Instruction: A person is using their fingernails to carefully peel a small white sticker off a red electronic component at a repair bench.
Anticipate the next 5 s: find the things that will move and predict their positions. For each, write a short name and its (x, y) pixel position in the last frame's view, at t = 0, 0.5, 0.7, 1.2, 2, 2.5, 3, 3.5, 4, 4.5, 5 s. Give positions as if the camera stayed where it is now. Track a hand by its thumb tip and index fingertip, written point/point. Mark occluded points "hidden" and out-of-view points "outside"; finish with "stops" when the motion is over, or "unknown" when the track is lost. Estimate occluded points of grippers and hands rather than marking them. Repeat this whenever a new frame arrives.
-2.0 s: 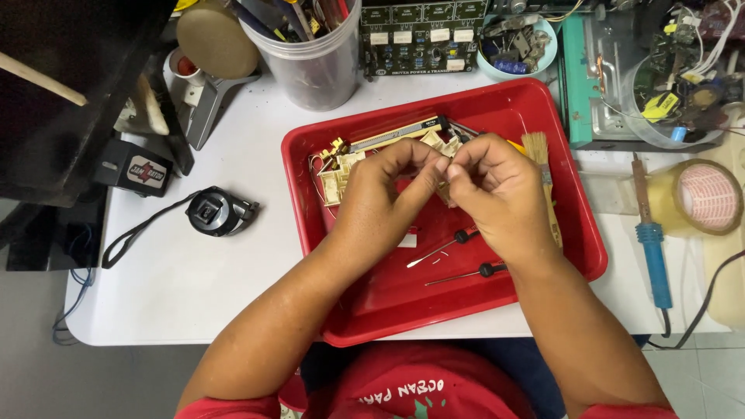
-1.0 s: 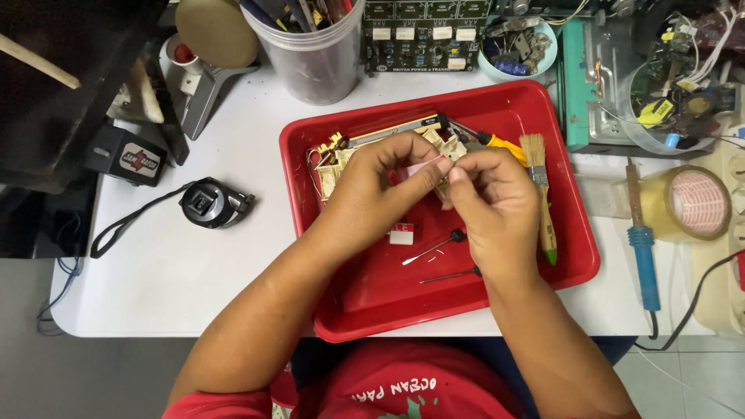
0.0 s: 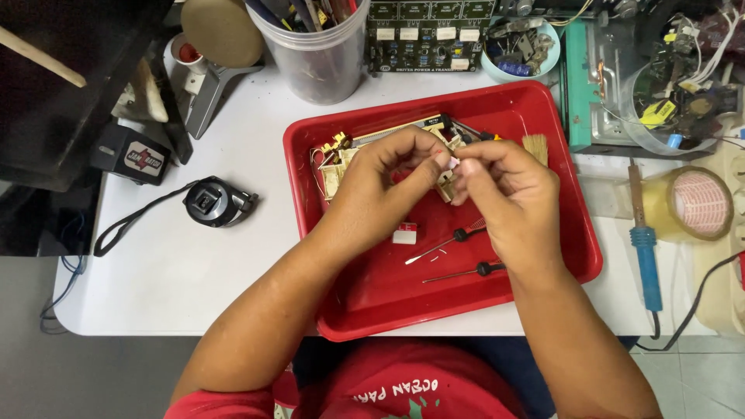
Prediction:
small red and white sticker: (452, 164) (436, 167) (445, 167) (447, 171) (449, 167) (443, 158) (447, 161) (445, 167) (443, 175) (444, 170) (447, 168)
left hand: (445, 162)/(455, 162) (462, 170)/(461, 166) (453, 162)/(454, 165) (450, 166)/(454, 165) (446, 160)/(451, 159) (453, 160)/(452, 163) (442, 152)/(445, 156) (444, 151)/(451, 160) (447, 161)/(449, 164) stops
right hand: (468, 163)/(459, 154) (459, 163)/(465, 157) (460, 166)/(463, 163) (456, 161)/(451, 160) (453, 162)/(455, 154) (460, 157)/(456, 160) (472, 148)/(456, 146) (458, 159)/(460, 151) stops

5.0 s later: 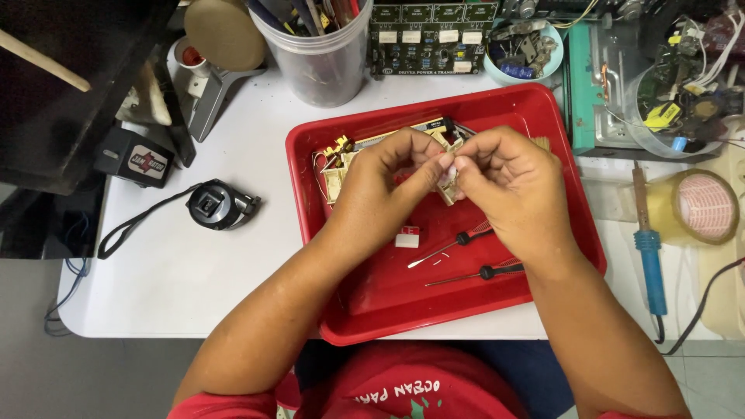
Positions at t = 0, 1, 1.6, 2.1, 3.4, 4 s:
right hand: (459, 162)/(455, 154) (460, 160)/(457, 155) (470, 153)/(450, 147) (455, 160)/(452, 149) (487, 142)/(461, 138) (458, 160)/(455, 150)

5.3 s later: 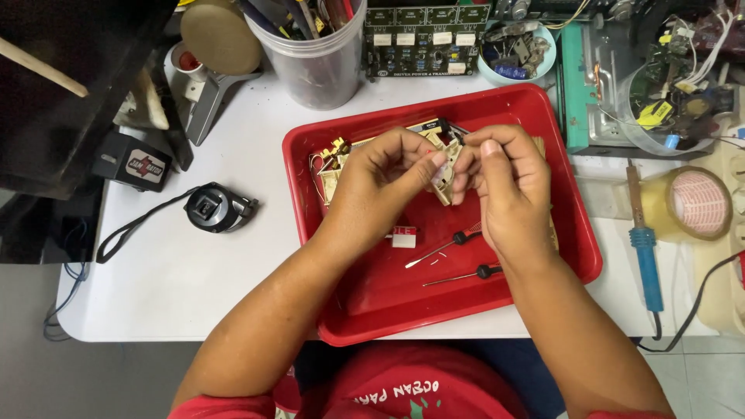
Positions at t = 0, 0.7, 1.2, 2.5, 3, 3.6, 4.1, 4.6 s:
small red and white sticker: (440, 166) (439, 180) (439, 175) (434, 157) (434, 160) (434, 160) (438, 165) (445, 195)
left hand: (444, 158)/(443, 158) (449, 159)/(451, 163) (447, 158)/(454, 165) (452, 155)/(450, 159) (450, 159)/(447, 161) (440, 159)/(444, 148) (448, 171)/(451, 165) (452, 211)/(459, 181)
right hand: (487, 142)/(469, 138) (453, 166)/(452, 163) (449, 163)/(448, 158) (447, 161)/(451, 160) (446, 162)/(448, 153) (460, 153)/(447, 145) (453, 189)/(455, 147) (458, 213)/(445, 185)

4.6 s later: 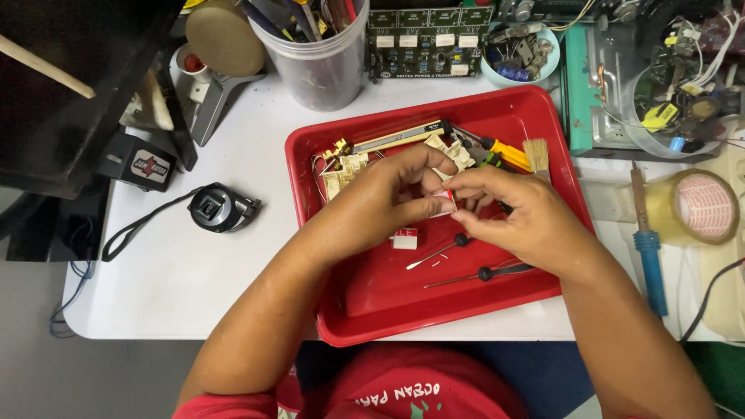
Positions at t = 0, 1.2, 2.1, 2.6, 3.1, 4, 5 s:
small red and white sticker: (445, 197) (436, 186) (433, 182) (436, 185) (431, 187) (428, 190) (433, 183)
left hand: (452, 213)/(460, 182) (454, 195)/(454, 184) (457, 188)/(455, 182) (457, 196)/(452, 190) (454, 196)/(453, 191) (450, 199)/(448, 194) (456, 195)/(453, 188)
right hand: (458, 215)/(446, 186) (453, 192)/(452, 179) (453, 188)/(450, 175) (452, 194)/(451, 175) (449, 204)/(446, 183) (452, 198)/(443, 185) (455, 194)/(452, 178)

